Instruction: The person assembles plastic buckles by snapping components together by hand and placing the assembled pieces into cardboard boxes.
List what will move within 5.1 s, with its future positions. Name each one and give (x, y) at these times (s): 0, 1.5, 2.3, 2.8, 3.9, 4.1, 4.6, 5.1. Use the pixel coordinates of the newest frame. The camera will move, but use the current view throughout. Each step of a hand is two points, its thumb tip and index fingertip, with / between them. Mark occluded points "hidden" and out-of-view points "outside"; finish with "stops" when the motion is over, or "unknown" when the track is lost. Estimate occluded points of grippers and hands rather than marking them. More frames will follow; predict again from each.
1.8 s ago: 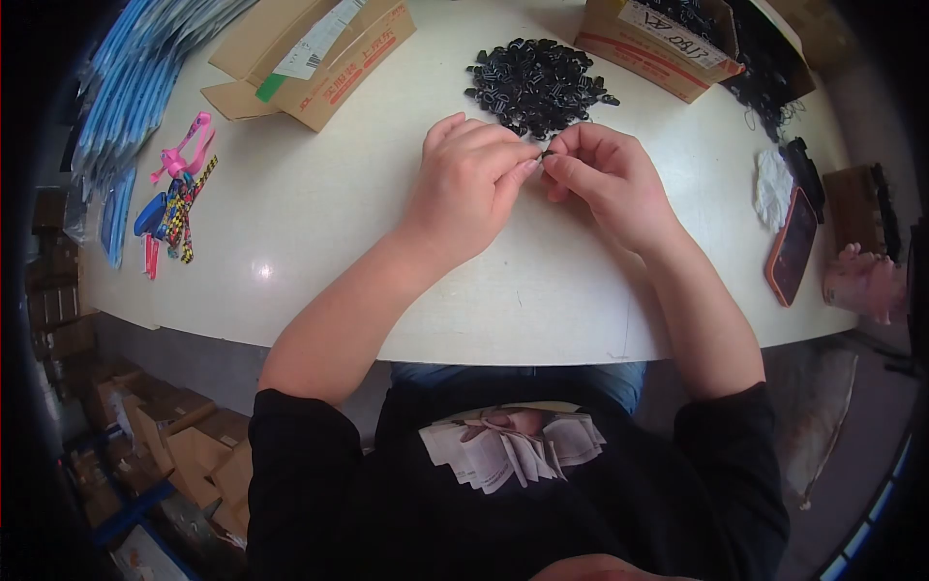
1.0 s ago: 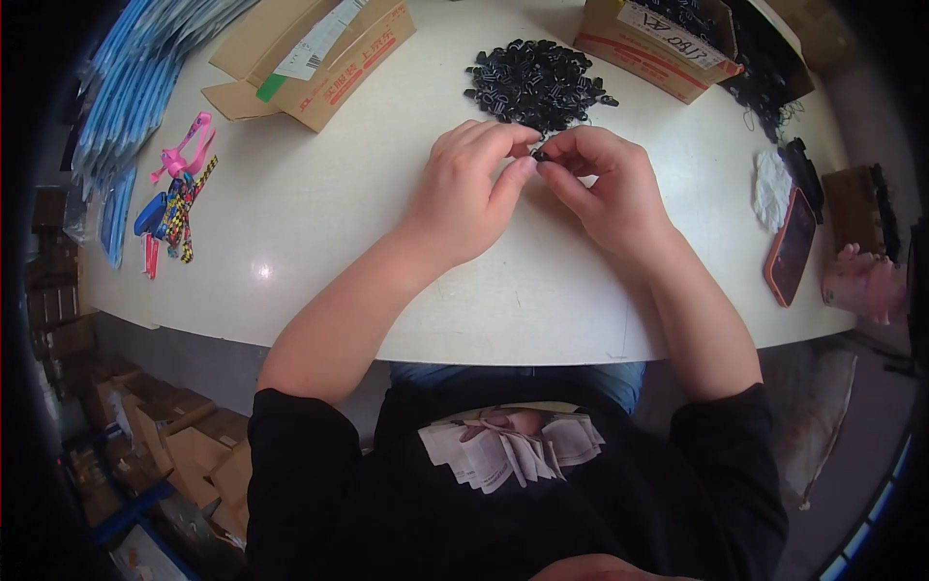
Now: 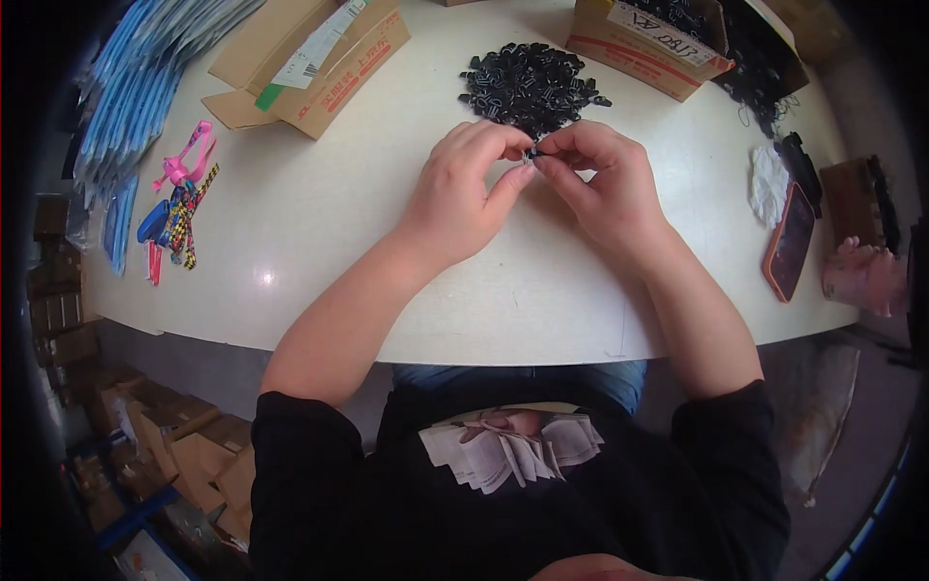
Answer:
left hand: (527, 163)/(524, 145) (243, 13)/(242, 20) (461, 107)/(463, 98) (524, 144)/(539, 129) (528, 154)/(532, 150) (527, 153)/(531, 145) (525, 154)/(520, 116) (531, 150)/(533, 150)
right hand: (545, 161)/(546, 149) (704, 11)/outside (583, 121)/(578, 104) (540, 149)/(523, 154) (543, 169)/(540, 168) (541, 167)/(538, 159) (551, 167)/(550, 153) (554, 162)/(557, 147)

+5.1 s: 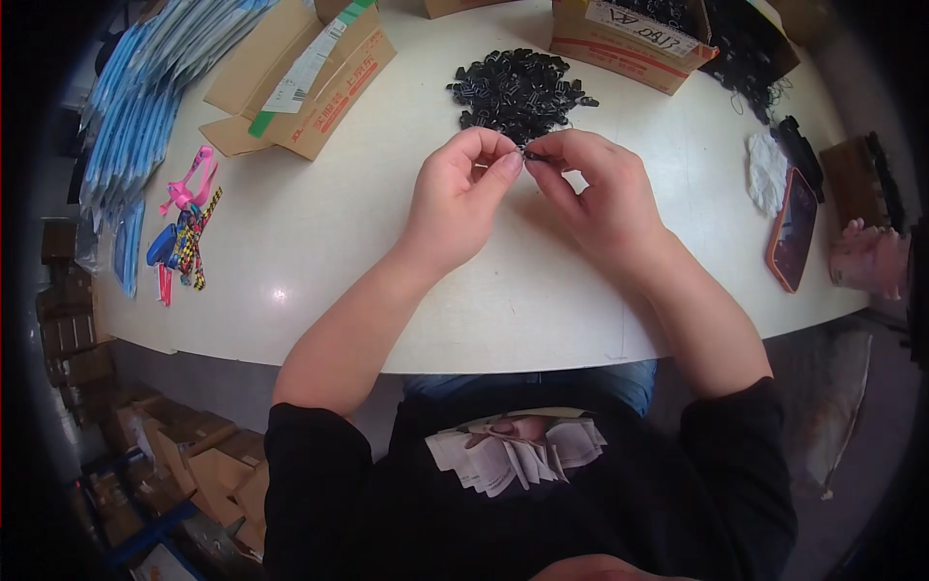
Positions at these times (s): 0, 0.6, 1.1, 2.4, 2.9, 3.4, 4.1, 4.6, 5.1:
left hand: (515, 158)/(518, 158) (509, 164)/(510, 153) (503, 174)/(511, 161) (513, 166)/(506, 156) (515, 160)/(505, 163) (507, 163)/(505, 157) (511, 153)/(490, 166) (284, 39)/(288, 35) (426, 117)/(439, 102)
right hand: (539, 169)/(540, 153) (534, 172)/(537, 160) (531, 179)/(534, 168) (536, 168)/(539, 157) (536, 173)/(540, 162) (535, 177)/(541, 168) (530, 170)/(534, 159) (619, 37)/(626, 34) (618, 39)/(618, 22)

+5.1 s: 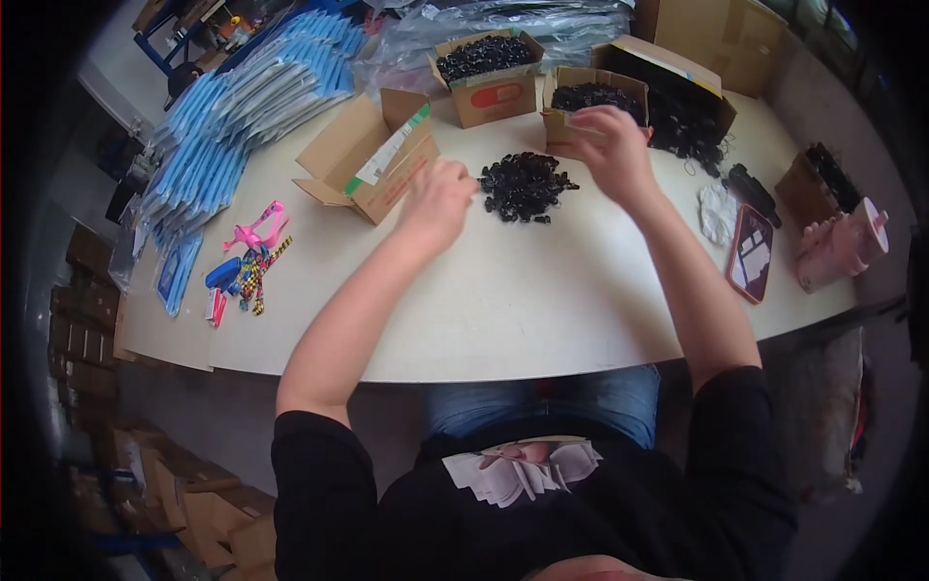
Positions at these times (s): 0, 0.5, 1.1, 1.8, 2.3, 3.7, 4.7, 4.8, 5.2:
black plastic buckle: hidden hidden (538, 217) (538, 217) (525, 227) (531, 226) (525, 230) stops
left hand: (463, 197)/(472, 187) (492, 209)/(489, 201) (504, 215)/(498, 213) (482, 223)/(481, 215) (514, 232)/(511, 222) (516, 233)/(517, 225) (510, 233)/(511, 226) (514, 230)/(513, 220) (518, 229)/(511, 220)
right hand: (577, 137)/(577, 126) (548, 200)/(545, 193) (547, 188)/(548, 182) (543, 207)/(541, 194) (530, 226)/(529, 225) (529, 222)/(533, 229) (528, 234)/(530, 226) (529, 228)/(530, 218) (531, 225)/(531, 217)

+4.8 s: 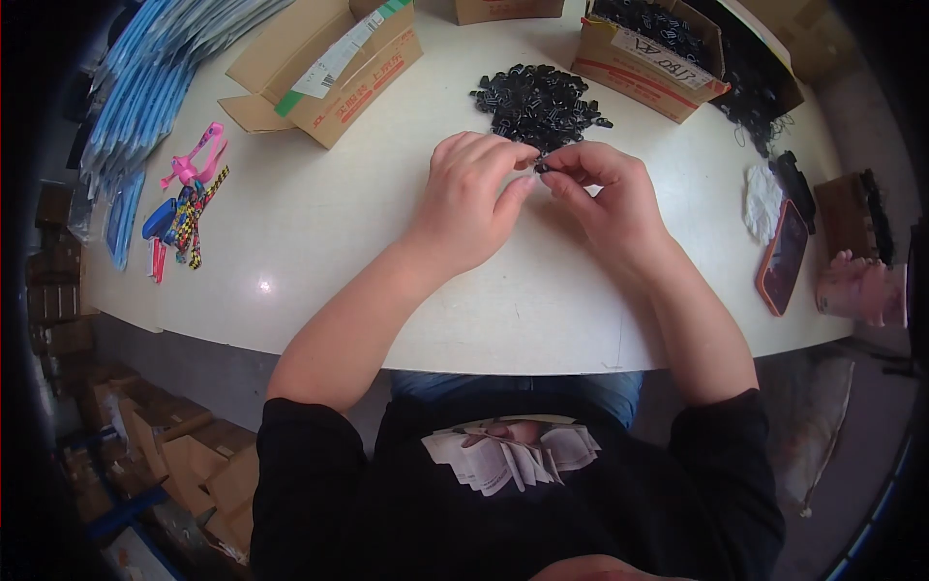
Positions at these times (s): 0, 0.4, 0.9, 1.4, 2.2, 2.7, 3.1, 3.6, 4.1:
left hand: (526, 179)/(526, 164) (532, 179)/(524, 164) (526, 165)/(522, 159) (529, 173)/(522, 167) (277, 36)/(270, 30) (496, 131)/(495, 112) (510, 144)/(509, 128) (524, 151)/(523, 142) (507, 143)/(502, 134)
right hand: (547, 179)/(550, 164) (551, 175)/(552, 163) (549, 180)/(552, 171) (550, 178)/(553, 171) (700, 39)/(700, 25) (597, 119)/(598, 111) (564, 157)/(561, 144) (547, 170)/(545, 154) (654, 43)/(656, 31)

